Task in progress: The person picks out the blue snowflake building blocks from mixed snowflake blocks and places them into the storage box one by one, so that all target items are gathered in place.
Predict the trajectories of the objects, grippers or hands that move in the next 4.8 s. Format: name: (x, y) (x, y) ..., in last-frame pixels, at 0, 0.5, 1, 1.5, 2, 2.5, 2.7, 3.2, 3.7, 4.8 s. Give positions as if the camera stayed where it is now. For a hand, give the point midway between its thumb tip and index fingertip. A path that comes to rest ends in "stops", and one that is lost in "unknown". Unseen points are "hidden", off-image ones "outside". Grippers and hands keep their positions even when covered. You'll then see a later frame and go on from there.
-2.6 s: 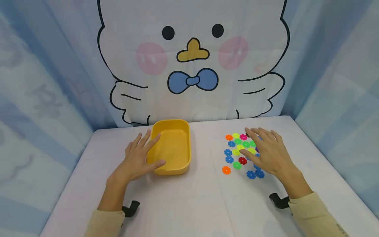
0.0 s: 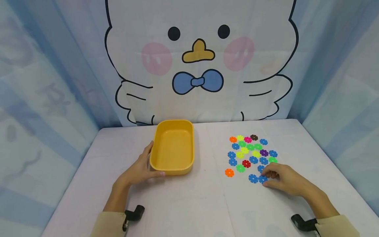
yellow storage box: (172, 147) (172, 147) (173, 147) (173, 147) (173, 147) (173, 146) (174, 146) (174, 146) (180, 147) (185, 148)
blue snowflake block: (263, 179) (263, 179) (264, 181) (264, 180) (264, 179) (258, 172) (250, 166) (233, 154) (227, 148) (200, 134)
left hand: (161, 155) (162, 154) (162, 154) (164, 155) (164, 156) (164, 156) (164, 155) (163, 153) (168, 156) (172, 153)
right hand: (261, 179) (261, 179) (260, 182) (258, 181) (258, 182) (254, 174) (246, 168) (231, 156) (223, 151) (198, 135)

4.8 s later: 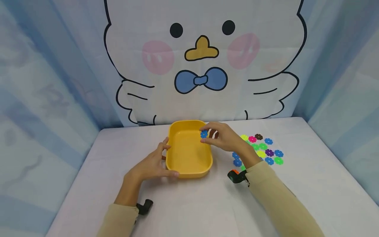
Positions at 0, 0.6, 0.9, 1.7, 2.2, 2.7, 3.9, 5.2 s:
blue snowflake block: (204, 134) (193, 128) (191, 127) (186, 125) (187, 128) (185, 132) (179, 137) (178, 137)
right hand: (202, 136) (191, 130) (189, 130) (183, 128) (183, 131) (183, 135) (179, 135) (188, 132)

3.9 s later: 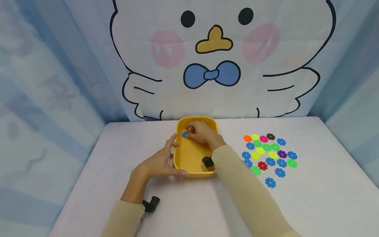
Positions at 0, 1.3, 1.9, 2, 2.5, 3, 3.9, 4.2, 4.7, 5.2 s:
right hand: (187, 133) (197, 130) (222, 132) (226, 132) (243, 141) (254, 147) (269, 165) (268, 166) (267, 171) (267, 178)

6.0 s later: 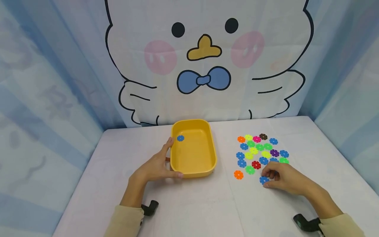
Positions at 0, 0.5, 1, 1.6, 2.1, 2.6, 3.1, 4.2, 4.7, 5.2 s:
blue snowflake block: (264, 180) (263, 179) (265, 180) (257, 168) (243, 159) (230, 148) (218, 144) (198, 131) (187, 125) (183, 126)
right hand: (262, 180) (258, 179) (259, 182) (252, 170) (239, 162) (227, 150) (215, 146) (196, 133) (185, 128) (181, 128)

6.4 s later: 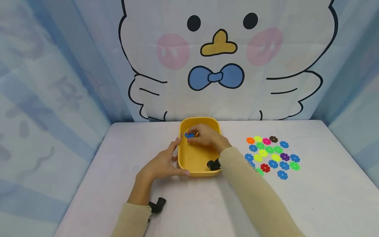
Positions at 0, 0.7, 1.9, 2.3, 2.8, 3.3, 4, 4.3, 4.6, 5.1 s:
right hand: (188, 138) (186, 141) (200, 140) (214, 145) (231, 145) (246, 145) (271, 147) (272, 148) (276, 151) (277, 162)

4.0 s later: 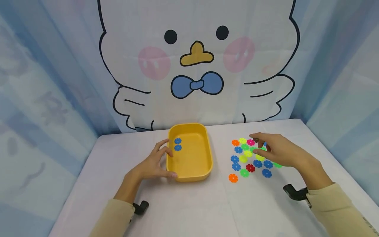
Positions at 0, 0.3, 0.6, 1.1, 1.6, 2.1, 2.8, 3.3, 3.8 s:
blue snowflake block: (267, 173) (267, 173) (267, 173) (267, 173) (267, 173) (267, 173) (268, 173) (269, 174) (261, 164)
right hand: (252, 146) (254, 148) (258, 150) (260, 161) (263, 169) (264, 171) (262, 173) (266, 176) (258, 165)

